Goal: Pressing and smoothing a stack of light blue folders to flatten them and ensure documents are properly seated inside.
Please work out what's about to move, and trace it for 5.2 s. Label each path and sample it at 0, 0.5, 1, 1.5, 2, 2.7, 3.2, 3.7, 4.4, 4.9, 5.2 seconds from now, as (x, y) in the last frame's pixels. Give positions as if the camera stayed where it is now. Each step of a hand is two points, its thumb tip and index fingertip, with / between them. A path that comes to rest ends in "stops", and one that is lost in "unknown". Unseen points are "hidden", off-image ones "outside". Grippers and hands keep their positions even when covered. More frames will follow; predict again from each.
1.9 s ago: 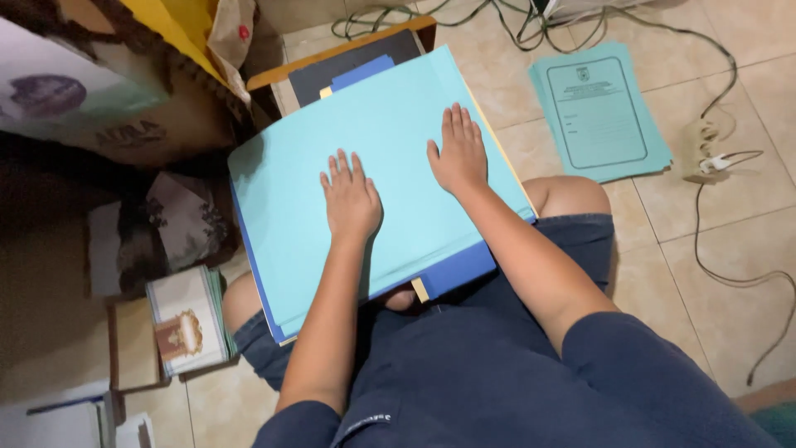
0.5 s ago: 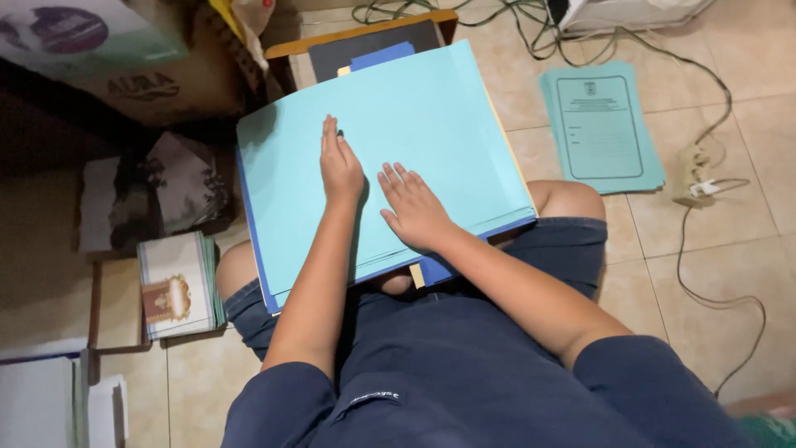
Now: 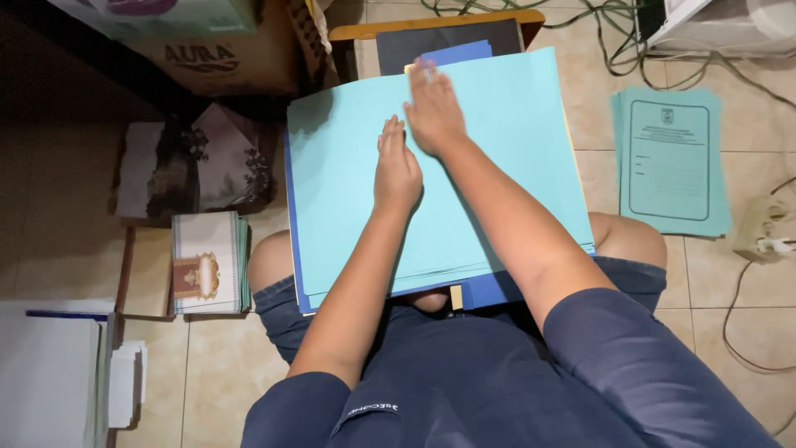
left hand: (404, 151)/(401, 124) (418, 151)/(411, 128) (428, 103)/(409, 77) (456, 209)/(448, 177) (433, 118)/(415, 89) (441, 222)/(433, 190) (427, 92)/(407, 69) (452, 212)/(440, 180) (437, 126)/(421, 99) (435, 168)/(423, 140) (438, 172)/(424, 143)
right hand: (408, 104)/(417, 65) (512, 159)/(540, 131) (514, 156)/(539, 129) (509, 154)/(534, 127) (512, 156)/(536, 128) (509, 155)/(534, 127) (514, 157)/(539, 128) (509, 157)/(534, 130) (514, 164)/(538, 136) (513, 193)/(535, 164) (522, 231)/(543, 195)

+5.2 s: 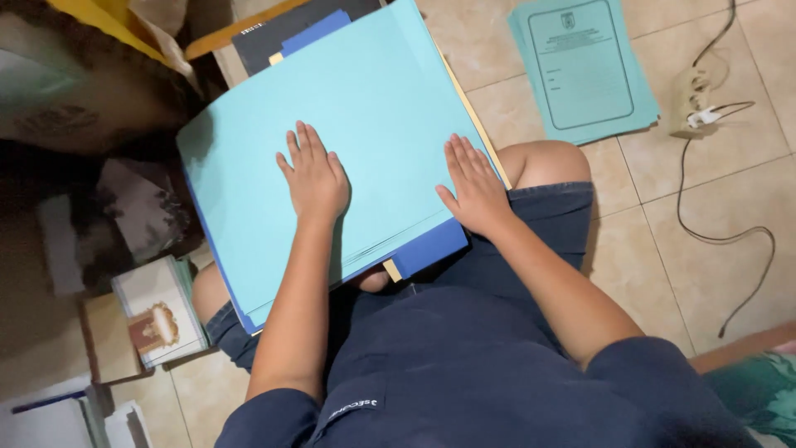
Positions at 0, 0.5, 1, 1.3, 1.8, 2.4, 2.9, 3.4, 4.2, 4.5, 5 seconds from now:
light blue printed folder: (581, 65) (581, 65) (582, 65) (573, 67) (575, 67) (576, 69) (576, 68) (451, 42) (353, 133) (342, 137) (342, 134)
right hand: (438, 187)/(447, 144) (553, 112)/(565, 108) (568, 117)/(569, 114) (559, 106)/(557, 106) (550, 109)/(554, 104) (534, 130)/(552, 93) (549, 123)/(554, 110) (481, 120)/(481, 139) (462, 149)/(463, 122) (449, 158)/(451, 118) (447, 159)/(449, 117)

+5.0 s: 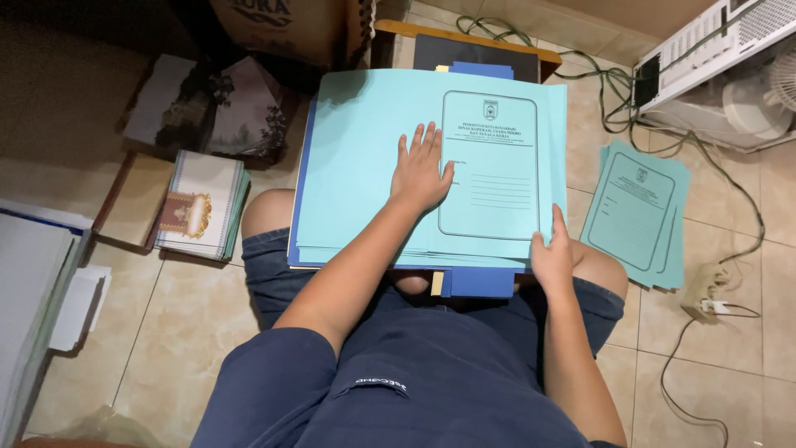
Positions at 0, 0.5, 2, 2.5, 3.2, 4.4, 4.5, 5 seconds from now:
light blue printed folder: (490, 165) (489, 166) (448, 176) (438, 172) stops
left hand: (451, 162)/(438, 133) (450, 165)/(436, 135) (374, 164)/(381, 143) (446, 141)/(440, 113) (451, 127)/(441, 98) unknown
right hand: (538, 231)/(556, 202) (532, 228)/(547, 202) (446, 201)/(457, 170) (474, 192)/(468, 167) (468, 190)/(479, 162) (524, 243)/(542, 213) (527, 242)/(540, 212) (526, 222)/(539, 198)

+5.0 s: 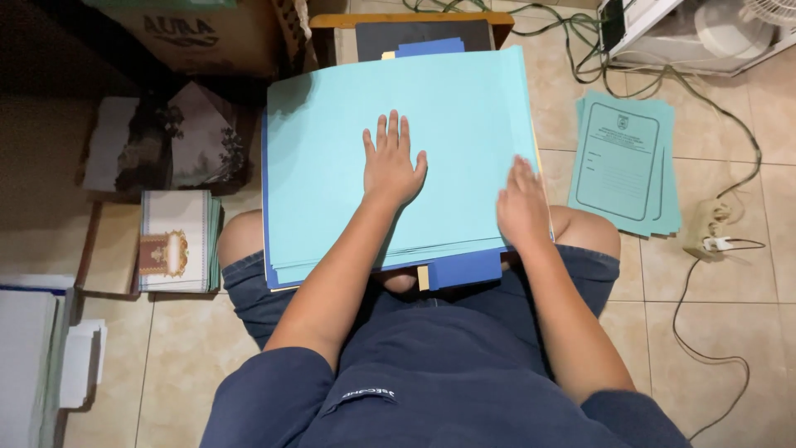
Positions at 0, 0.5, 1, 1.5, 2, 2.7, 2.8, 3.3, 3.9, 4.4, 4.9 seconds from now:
left hand: (422, 152)/(403, 122) (425, 151)/(405, 121) (425, 155)/(406, 124) (417, 152)/(395, 122) (416, 150)/(392, 119) (394, 127)/(378, 106) (366, 121)/(362, 97) (388, 145)/(383, 117) (412, 172)/(399, 142) (404, 119)/(385, 93) (401, 152)/(387, 125)
right hand: (503, 192)/(512, 165) (493, 180)/(502, 149) (476, 108)/(490, 79) (495, 173)/(506, 143) (479, 129)/(495, 101) (430, 205)/(434, 165) (404, 205)/(401, 165) (378, 90)/(379, 58) (469, 131)/(487, 108) (468, 136)/(489, 111) (464, 136)/(484, 111)

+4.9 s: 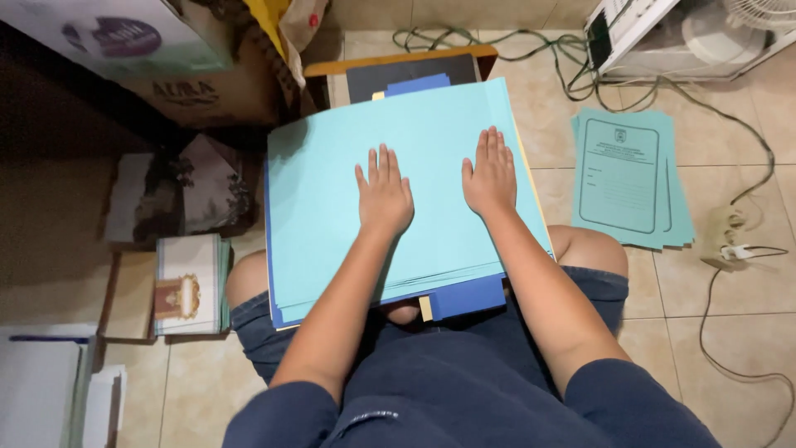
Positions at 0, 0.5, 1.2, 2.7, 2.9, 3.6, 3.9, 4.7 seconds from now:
left hand: (405, 180)/(391, 155) (402, 176)/(388, 151) (402, 176)/(388, 152) (411, 186)/(397, 161) (427, 233)/(417, 201) (400, 156)/(382, 131) (400, 173)/(388, 147) (402, 174)/(386, 148)
right hand: (466, 160)/(484, 134) (494, 220)/(508, 191) (471, 131)/(481, 104) (487, 187)/(497, 162) (484, 187)/(496, 160) (478, 193)/(490, 165) (481, 192)/(492, 165) (463, 104)/(472, 78)

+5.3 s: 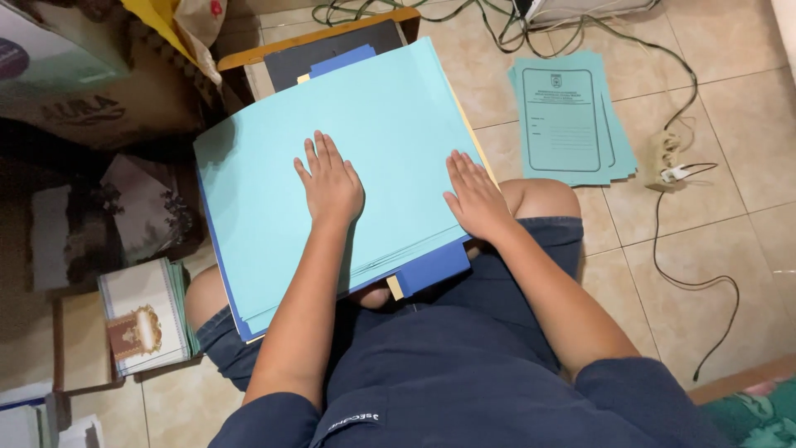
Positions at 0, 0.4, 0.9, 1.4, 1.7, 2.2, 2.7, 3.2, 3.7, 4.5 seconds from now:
left hand: (346, 163)/(327, 139) (346, 164)/(326, 139) (346, 163)/(328, 141) (365, 184)/(343, 160) (335, 102)/(308, 86) (345, 159)/(323, 135) (346, 155)/(324, 132) (346, 158)/(325, 136) (383, 215)/(365, 185) (351, 158)/(330, 132)
right hand: (445, 193)/(449, 160) (389, 87)/(398, 56) (408, 132)/(422, 103) (407, 136)/(421, 107) (411, 134)/(426, 103) (414, 146)/(423, 115) (408, 115)/(415, 83) (409, 107)/(414, 79) (416, 141)/(422, 112) (417, 147)/(424, 115)

